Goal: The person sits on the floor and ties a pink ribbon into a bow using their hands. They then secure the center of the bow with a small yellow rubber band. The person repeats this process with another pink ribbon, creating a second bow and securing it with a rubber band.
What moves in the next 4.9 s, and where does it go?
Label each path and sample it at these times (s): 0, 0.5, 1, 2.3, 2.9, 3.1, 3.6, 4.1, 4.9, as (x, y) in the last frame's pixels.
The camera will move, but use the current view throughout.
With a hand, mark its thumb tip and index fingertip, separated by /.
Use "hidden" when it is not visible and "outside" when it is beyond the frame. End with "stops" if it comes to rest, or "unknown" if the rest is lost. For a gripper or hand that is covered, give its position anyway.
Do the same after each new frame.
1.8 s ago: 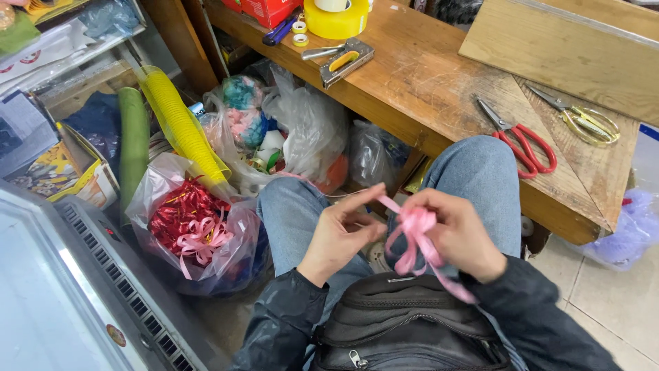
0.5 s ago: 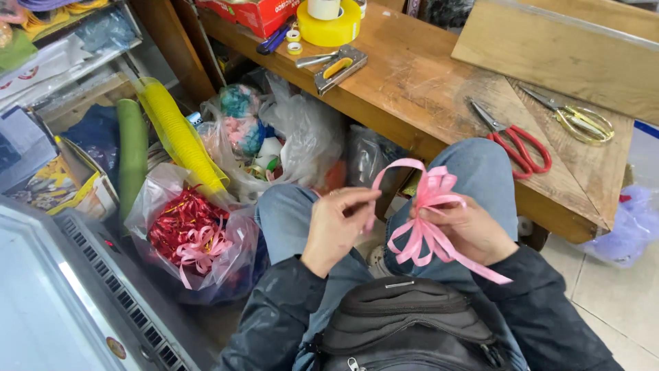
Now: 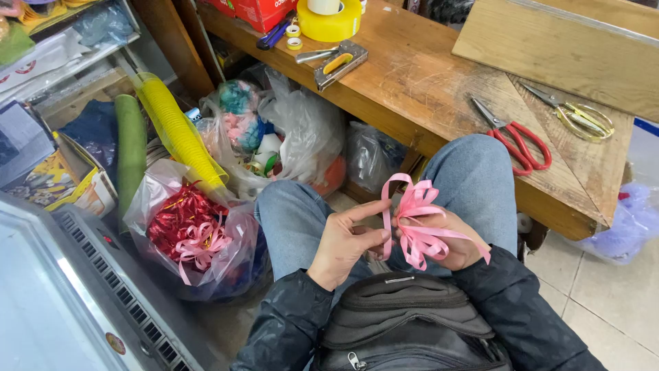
pink ribbon bow: (412, 220) (413, 221) (411, 221) (428, 214) (433, 222) (415, 224) (404, 226) (403, 226) (436, 228)
left hand: (390, 235)/(386, 208) (397, 240)/(391, 209) (399, 241)/(393, 208) (344, 192)/(343, 187) (380, 217)/(384, 193) (381, 228)/(383, 195) (385, 242)/(381, 208) (388, 244)/(381, 209) (388, 184)/(387, 175)
right hand: (400, 222)/(393, 219) (393, 222)/(390, 214) (392, 222)/(391, 215) (419, 212)/(425, 204) (414, 217)/(413, 209) (398, 218)/(399, 207) (381, 219)/(381, 206) (388, 227)/(382, 213) (435, 202)/(436, 192)

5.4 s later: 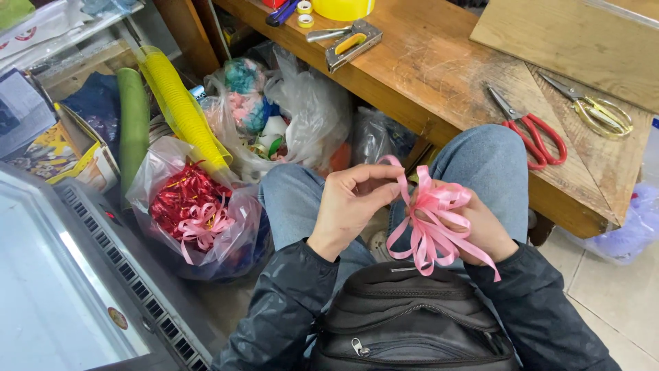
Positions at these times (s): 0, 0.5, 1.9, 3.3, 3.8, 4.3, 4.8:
pink ribbon bow: (428, 216) (439, 215) (416, 202) (411, 200) (380, 197) (377, 193) (385, 168)
cardboard box of ribbons: hidden hidden hidden hidden hidden (518, 229) (497, 230)
left hand: (399, 188)/(400, 171) (393, 200)/(397, 174) (395, 204)/(390, 182) (413, 206)/(408, 199) (386, 203)/(382, 199) (381, 196)/(376, 195) (387, 170)/(386, 171)
right hand: (422, 209)/(420, 200) (419, 213)/(417, 199) (400, 202)/(407, 173) (406, 201)/(427, 170) (446, 212)/(453, 185) (504, 244)/(511, 239) (468, 244)/(471, 243)

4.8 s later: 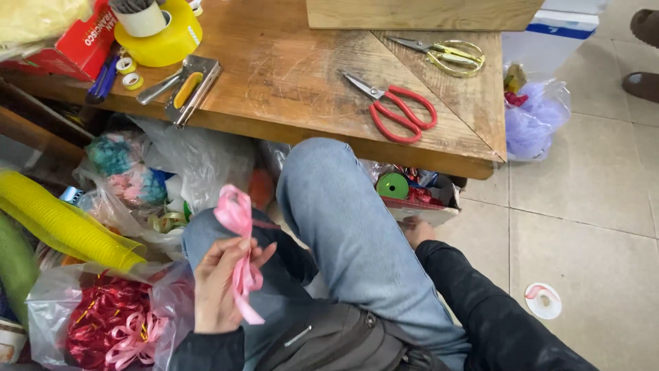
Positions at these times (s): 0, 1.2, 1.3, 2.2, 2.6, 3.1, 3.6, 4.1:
pink ribbon bow: (241, 245) (232, 215) (217, 218) (226, 209) (201, 219) (182, 217) (198, 200) (192, 224)
red-handled scissors: (391, 106) (391, 106) (391, 106) (391, 106) (379, 108) (418, 126) (335, 232) (363, 119)
long gold twist tie: hidden (334, 248) (286, 210) (330, 257) (310, 234) (282, 199) (294, 179) hidden
cardboard box of ribbons: (417, 198) (398, 197) stops
left hand: (244, 246)/(243, 248) (244, 219)/(236, 219) (227, 221)/(225, 226) (232, 209)/(237, 207) (208, 223)/(208, 229) (185, 209)/(191, 205) (199, 194)/(206, 184) (196, 222)/(199, 222)
right hand: (397, 225)/(401, 221) (346, 271)/(338, 276) (332, 293)/(330, 297) (361, 277)/(372, 289) (385, 125)/(396, 106) (416, 141)/(406, 137) (330, 244)/(324, 236) (353, 126)/(376, 128)

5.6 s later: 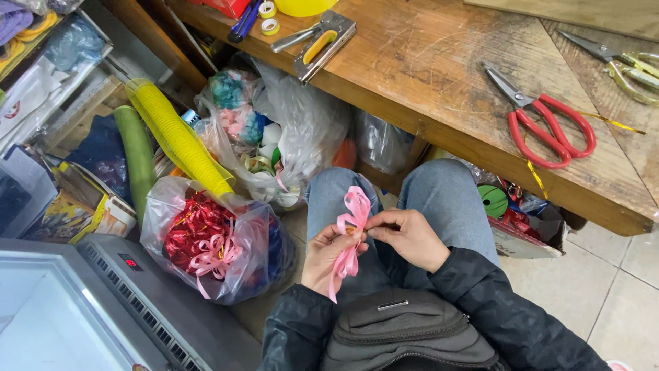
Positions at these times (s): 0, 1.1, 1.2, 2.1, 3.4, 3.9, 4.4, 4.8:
pink ribbon bow: (351, 232) (347, 229) (346, 227) (365, 233) (377, 236) (373, 229) stops
short gold twist tie: (355, 231) (371, 232) (370, 230) hidden hidden (372, 220) (370, 233) (379, 241)
left hand: (361, 233)/(356, 229) (358, 230)/(353, 229) (356, 229)/(353, 229) (363, 237)/(364, 234) (385, 235)/(387, 231) (372, 226)/(374, 218) (368, 225)/(369, 217) (374, 230)/(361, 220)
right hand: (367, 231)/(361, 225) (377, 220)/(370, 206) (381, 220)/(376, 206) (362, 246)/(354, 249) (381, 206)/(373, 197) (378, 234)/(375, 232) (372, 244)/(366, 245) (387, 219)/(380, 197)

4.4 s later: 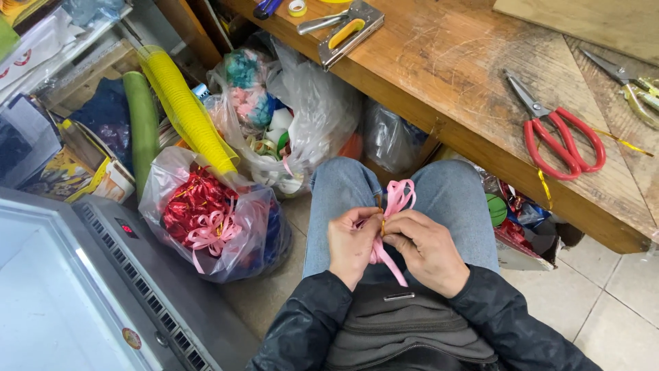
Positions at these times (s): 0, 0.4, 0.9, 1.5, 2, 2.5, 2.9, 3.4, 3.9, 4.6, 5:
pink ribbon bow: (389, 218) (390, 220) (389, 220) (401, 200) (396, 200) (408, 220) (409, 228) (424, 226) (441, 236) (443, 215) (434, 216)
short gold twist tie: (382, 224) (391, 232) (392, 235) (393, 210) (402, 224) (421, 227) (439, 230) (444, 243) (449, 257) (435, 235) (429, 225)
left hand: (380, 216)/(381, 209) (384, 222)/(373, 211) (383, 220)/(371, 212) (387, 212)/(384, 207) (387, 217)/(391, 209) (373, 197)/(390, 211) (404, 229)/(411, 225) (407, 230)/(410, 225) (420, 208)/(426, 212) (427, 217)/(426, 219) (426, 226)/(423, 211)
right hand: (386, 233)/(379, 233) (404, 210)/(402, 186) (403, 221)/(396, 219) (399, 218)/(396, 209) (399, 214)/(395, 209) (424, 217)/(422, 214) (424, 228)/(418, 223) (424, 231)/(416, 224) (448, 231)/(450, 218) (435, 214)/(430, 209) (425, 219)/(421, 219)

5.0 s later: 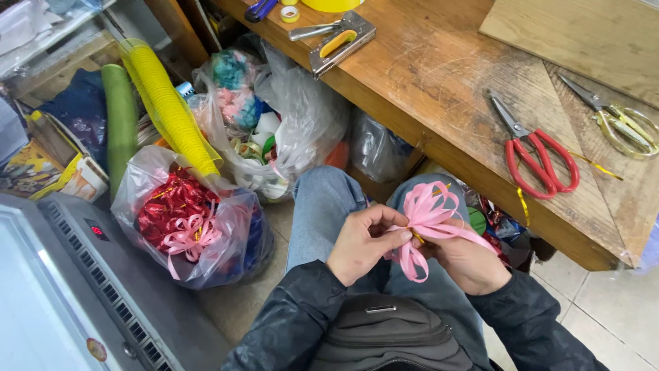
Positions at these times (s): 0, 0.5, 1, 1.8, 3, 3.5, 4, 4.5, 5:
pink ribbon bow: (421, 227) (404, 226) (400, 226) (411, 222) (401, 218) (400, 223) (400, 226) (394, 215) (404, 212)
short gold twist tie: (416, 236) (410, 228) (414, 233) (374, 197) (388, 213) hidden hidden hidden (352, 209)
left hand: (413, 237)/(411, 222) (400, 230)/(397, 224) (392, 225)/(390, 220) (393, 218)/(373, 198) (394, 220)/(388, 220) (402, 233)/(391, 205) (394, 227)/(392, 223) (390, 226)/(384, 217) (395, 230)/(393, 218)
right hand: (412, 230)/(408, 229) (421, 216)/(416, 206) (417, 218)/(417, 230) (420, 212)/(419, 222) (406, 217)/(406, 215) (403, 224)/(402, 217) (400, 224)/(404, 228) (432, 201)/(426, 195) (403, 205)/(407, 210)

